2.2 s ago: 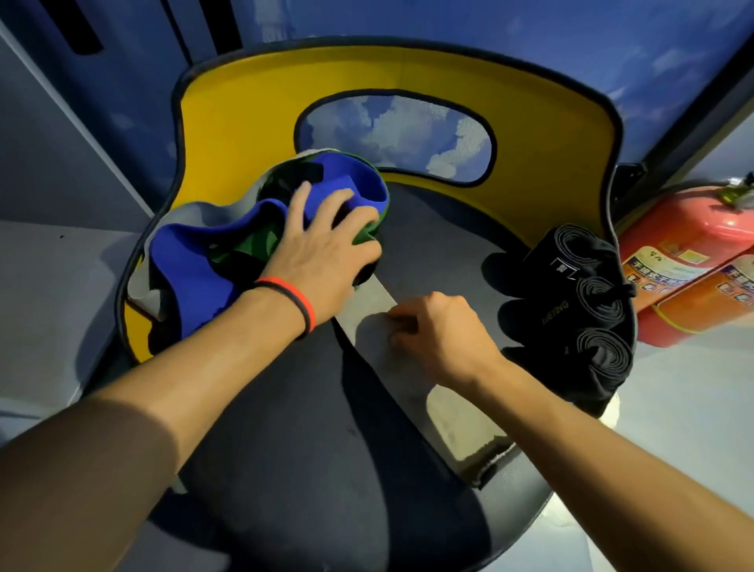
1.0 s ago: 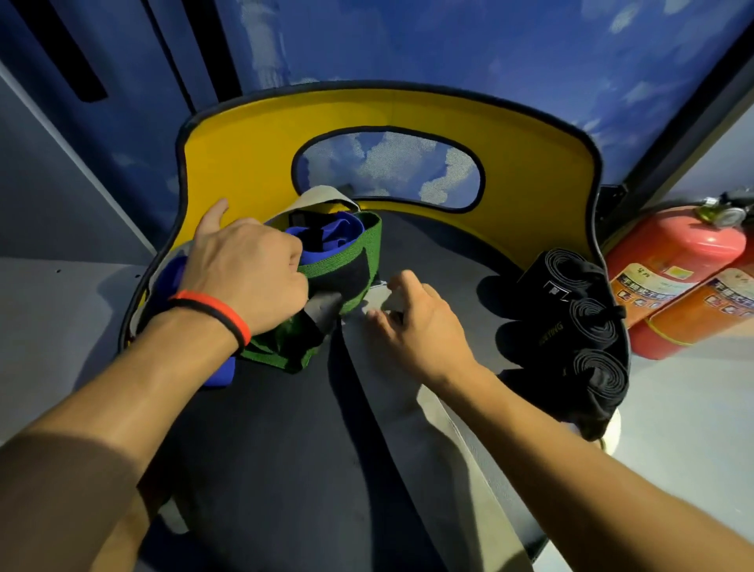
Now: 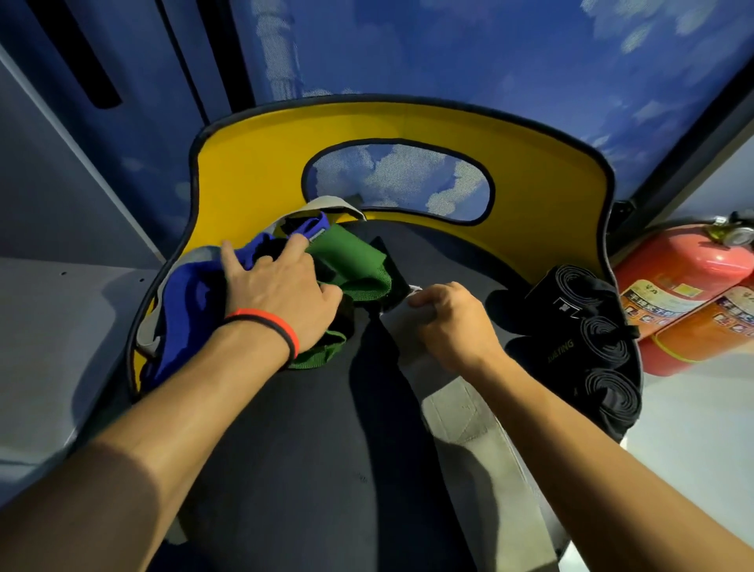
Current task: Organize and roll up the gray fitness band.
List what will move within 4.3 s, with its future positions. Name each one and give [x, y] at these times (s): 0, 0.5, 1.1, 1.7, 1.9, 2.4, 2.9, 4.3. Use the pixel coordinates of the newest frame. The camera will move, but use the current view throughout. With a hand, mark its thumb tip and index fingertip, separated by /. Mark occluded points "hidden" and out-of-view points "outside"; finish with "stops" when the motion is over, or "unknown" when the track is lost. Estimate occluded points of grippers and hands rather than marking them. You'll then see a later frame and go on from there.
gray fitness band: [469, 442] [507, 447] [478, 411] [489, 438] [472, 429] [446, 406] [437, 414] [431, 380]
bunch of green fitness bands: [336, 281] [311, 285] [317, 288] [334, 285] [340, 285] [350, 295] [314, 314] [312, 311]
bunch of blue fitness bands: [212, 289] [215, 286] [225, 277] [208, 301] [209, 299] [218, 297] [213, 287] [211, 286]
left hand: [324, 280]/[307, 276] [284, 271]/[268, 275] [285, 271]/[262, 286] [321, 303]/[306, 291] [311, 319]/[309, 285] [320, 319]/[343, 310] [271, 288]/[301, 294] [283, 298]/[295, 308]
right hand: [431, 329]/[411, 299] [470, 328]/[462, 313] [443, 294]/[457, 270] [421, 376]/[430, 330] [414, 354]/[427, 310] [416, 331]/[421, 318] [432, 292]/[447, 269] [424, 294]/[428, 279]

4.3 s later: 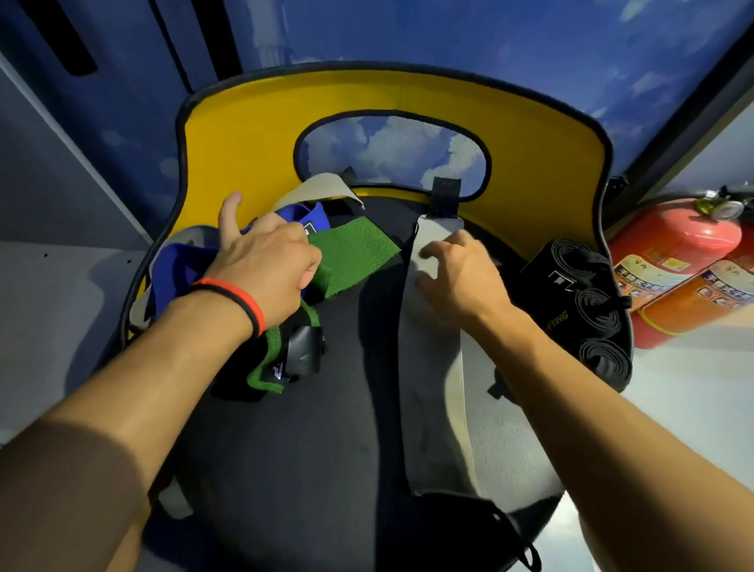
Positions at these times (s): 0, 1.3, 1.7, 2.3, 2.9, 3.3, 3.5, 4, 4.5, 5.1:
gray fitness band: [430, 354] [411, 384] [411, 384] [411, 384] [411, 384] [411, 384] [411, 384] [411, 384] [409, 413] [446, 394]
gray fitness band: [300, 193] [252, 212] [226, 229] [293, 147] [439, 336] [440, 357] [440, 356] [447, 368] [446, 372] [449, 381]
bunch of green fitness bands: [312, 285] [282, 300] [281, 302] [291, 290] [281, 262] [297, 288] stops
bunch of blue fitness bands: [206, 262] [197, 270] [195, 288] [241, 237] [239, 195] [253, 195] [250, 205] stops
left hand: [279, 275]/[292, 285] [301, 308]/[309, 252] [294, 297]/[298, 247] [324, 357]/[302, 267] [276, 293]/[270, 229] [300, 299]/[298, 241] [348, 299]/[347, 259] [408, 427]/[388, 432] [379, 512]/[399, 493] [402, 510]/[395, 481]
right hand: [421, 270]/[424, 255] [301, 197]/[305, 207] [265, 204]/[257, 200] [350, 144]/[352, 162] [453, 311]/[452, 314] [450, 363]/[453, 336] [447, 357]/[452, 348] [454, 436]/[480, 380] [454, 536]/[485, 510] [446, 536]/[467, 521]

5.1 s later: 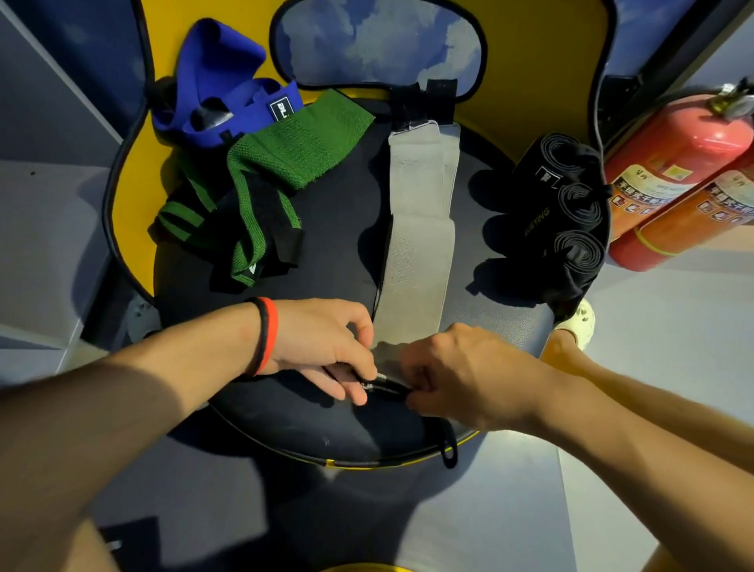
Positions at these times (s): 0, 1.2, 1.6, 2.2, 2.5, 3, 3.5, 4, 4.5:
gray fitness band: [412, 265] [413, 262] [414, 262] [403, 279] [376, 315] [370, 308] [370, 293] [371, 290] [373, 287]
gray fitness band: [418, 257] [417, 261] [415, 264] [402, 280] [375, 316] [368, 309] [368, 295] [368, 292] [371, 290]
left hand: [375, 376]/[370, 354] [383, 291]/[380, 274] [406, 240]/[390, 243] [374, 260]/[379, 241] [350, 258]/[335, 267] [378, 191]/[365, 163] [377, 196]/[385, 161] [387, 198]/[401, 162] [384, 194]/[377, 157]
right hand: [413, 396]/[431, 383] [426, 327]/[439, 322] [423, 225]/[457, 225] [426, 248]/[433, 221] [399, 289]/[405, 267] [401, 175]/[424, 159] [415, 197]/[428, 170] [413, 191]/[433, 162] [414, 186]/[426, 156]

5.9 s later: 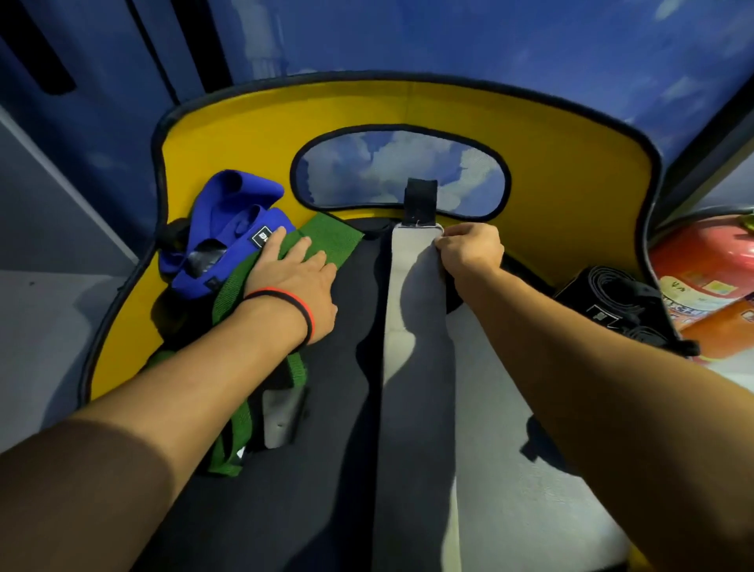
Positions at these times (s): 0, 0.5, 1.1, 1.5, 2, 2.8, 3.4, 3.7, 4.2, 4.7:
gray fitness band: [417, 401] [413, 390] [429, 430] [429, 439] [426, 441] [429, 428] [431, 424] [432, 424] [426, 407] [426, 411]
gray fitness band: [417, 401] [413, 390] [429, 430] [429, 439] [426, 441] [429, 428] [431, 424] [432, 424] [426, 407] [426, 411]
bunch of green fitness bands: [253, 324] [261, 314] [253, 359] stops
left hand: [335, 294]/[332, 254] [375, 342]/[377, 307] outside outside outside outside outside outside [395, 551]/[396, 549] [392, 528]/[377, 548]
right hand: [437, 235]/[438, 232] [440, 296]/[446, 286] outside outside outside outside outside outside [447, 560]/[441, 544] outside/[446, 553]

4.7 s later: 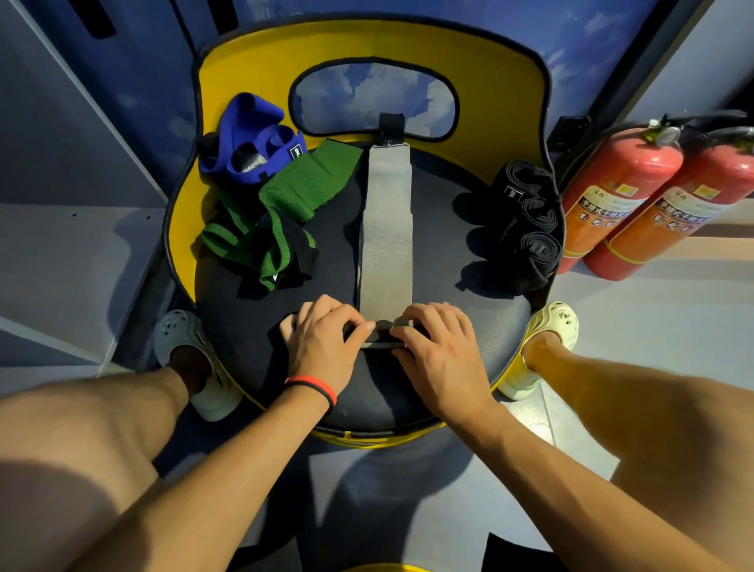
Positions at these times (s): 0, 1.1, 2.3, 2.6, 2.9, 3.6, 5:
gray fitness band: [388, 248] [387, 264] [381, 260] [383, 256] [385, 255] [395, 268] [394, 274]
gray fitness band: [388, 248] [387, 264] [381, 260] [383, 256] [385, 255] [395, 268] [394, 274]
left hand: [368, 320]/[359, 331] [374, 349]/[368, 341] [366, 324]/[365, 330] [363, 321]/[365, 323] [374, 339]/[364, 323] [388, 322]/[366, 332] [389, 343]/[378, 321]
right hand: [404, 344]/[401, 330] [395, 343]/[391, 337] [394, 358]/[395, 333] [404, 346]/[397, 325] [403, 336]/[396, 324] [415, 325]/[420, 330] [407, 341]/[413, 335]

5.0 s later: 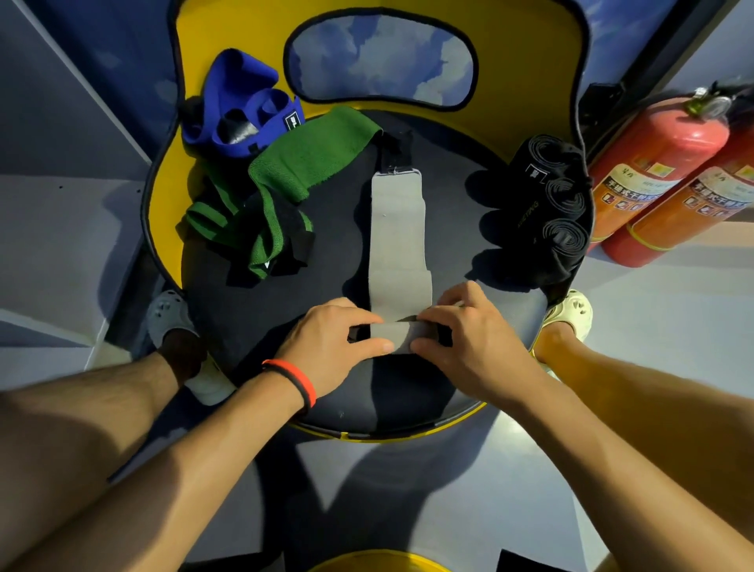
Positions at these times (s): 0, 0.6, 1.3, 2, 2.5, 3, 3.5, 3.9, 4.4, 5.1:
gray fitness band: [398, 264] [402, 270] [402, 266] [401, 256] [400, 249] [404, 253] [403, 299] [404, 289] [402, 288] [403, 267]
gray fitness band: [398, 264] [402, 270] [402, 266] [401, 256] [400, 249] [404, 253] [403, 299] [404, 289] [402, 288] [403, 267]
left hand: [391, 341]/[380, 315] [388, 301]/[375, 303] [380, 285]/[395, 256] [382, 282]/[395, 254] [382, 275]/[393, 256] [400, 272]/[395, 274] [388, 331]/[375, 314] [395, 294]/[381, 301] [380, 262]/[374, 282] [376, 240]/[395, 201]
right hand: [410, 340]/[417, 331] [421, 340]/[405, 329] [410, 343]/[402, 320] [409, 313]/[403, 301] [416, 315]/[409, 283] [405, 300]/[403, 275] [409, 343]/[408, 320] [418, 314]/[423, 318] [414, 340]/[412, 315] [409, 339]/[407, 308]

